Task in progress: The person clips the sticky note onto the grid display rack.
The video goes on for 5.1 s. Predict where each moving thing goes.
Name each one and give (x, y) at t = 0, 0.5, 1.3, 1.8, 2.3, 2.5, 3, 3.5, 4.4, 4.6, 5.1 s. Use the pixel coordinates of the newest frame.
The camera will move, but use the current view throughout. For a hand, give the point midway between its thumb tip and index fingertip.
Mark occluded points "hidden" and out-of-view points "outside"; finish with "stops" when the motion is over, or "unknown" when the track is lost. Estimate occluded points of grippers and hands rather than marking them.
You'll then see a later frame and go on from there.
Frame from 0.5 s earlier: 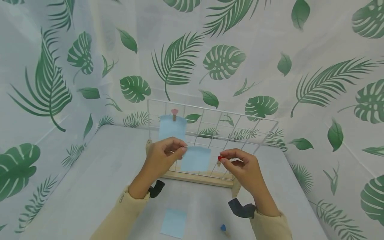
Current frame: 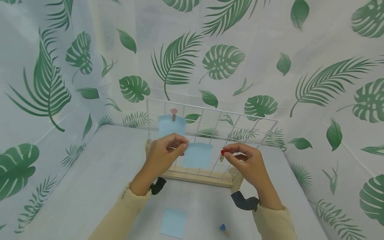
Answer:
light blue sticky note: (198, 156) (203, 152) (205, 148) (204, 144) (203, 141) (203, 140) (205, 137) (204, 134) stops
red heart clothespin: (223, 155) (222, 150) (222, 146) (221, 142) (219, 137) (219, 136) (219, 132) (218, 126) (209, 122) stops
left hand: (195, 144) (199, 140) (201, 136) (201, 133) (200, 129) (201, 128) (202, 126) (202, 124) (203, 122) (203, 123) (200, 123)
right hand: (230, 153) (230, 148) (230, 143) (229, 139) (227, 134) (228, 133) (229, 130) (229, 124) (217, 119) (221, 118) (225, 122)

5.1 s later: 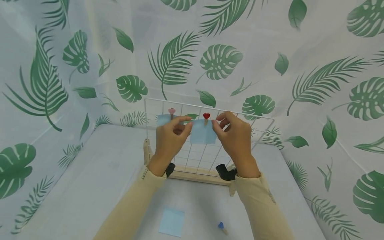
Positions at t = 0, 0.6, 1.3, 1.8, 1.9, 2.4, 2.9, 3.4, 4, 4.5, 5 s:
left hand: (198, 122) (195, 128) (195, 136) (194, 144) (194, 145) (194, 153) (192, 163) (192, 173) (189, 177) (187, 181) (185, 187)
right hand: (223, 121) (221, 129) (223, 139) (225, 147) (225, 149) (227, 158) (231, 172) (233, 180) (234, 186) (236, 192) (235, 201)

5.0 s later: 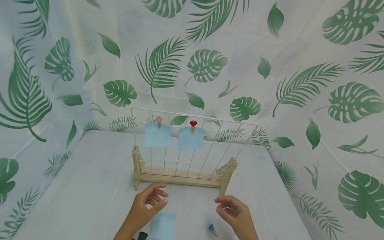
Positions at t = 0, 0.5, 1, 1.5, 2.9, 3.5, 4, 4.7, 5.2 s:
light blue sticky note: (163, 227) (163, 227) (163, 227) (163, 227) (163, 227) (164, 224) (164, 223) (170, 220) (171, 216)
blue heart clothespin: (212, 229) (212, 229) (212, 229) (212, 229) hidden hidden (215, 220) (218, 214) (222, 210)
left hand: (174, 191) (172, 197) (170, 200) (168, 200) (166, 214) (165, 215) (164, 214) (169, 208) (172, 204)
right hand: (223, 203) (222, 208) (220, 211) (217, 215) unknown

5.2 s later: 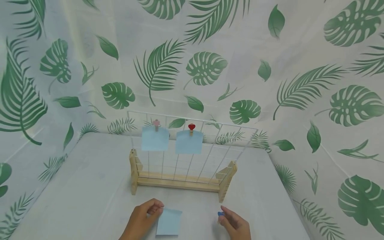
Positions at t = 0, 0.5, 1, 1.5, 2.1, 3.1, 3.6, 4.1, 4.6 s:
light blue sticky note: (169, 222) (173, 218) (175, 216) (179, 213) (182, 209) (189, 202) (192, 198) (195, 194) (198, 191)
blue heart clothespin: (221, 215) (223, 213) (227, 208) (226, 205) (226, 201) (228, 195) (229, 193) (230, 189) (230, 187)
left hand: (170, 208) (173, 205) (176, 202) (179, 200) (182, 195) (189, 185) (192, 183) (194, 179) (196, 175)
right hand: (226, 211) (228, 209) (232, 203) (231, 201) (232, 197) (234, 191) (236, 190) (237, 186) (237, 184)

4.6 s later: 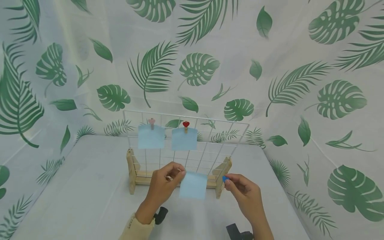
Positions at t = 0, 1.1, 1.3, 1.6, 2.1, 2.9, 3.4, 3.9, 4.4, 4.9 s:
light blue sticky note: (193, 186) (198, 178) (199, 177) (200, 175) (203, 171) (207, 163) (209, 161) (210, 158) (212, 155) (215, 151)
blue heart clothespin: (224, 181) (225, 172) (226, 171) (227, 168) (226, 165) (228, 160) (227, 157) (227, 155) (227, 150) (227, 144)
left hand: (192, 171) (197, 165) (199, 165) (199, 163) (202, 160) (205, 153) (208, 149) (209, 147) (210, 144) (213, 142)
right hand: (231, 178) (232, 170) (232, 169) (233, 167) (233, 164) (235, 159) (234, 155) (234, 153) (236, 148) (235, 142)

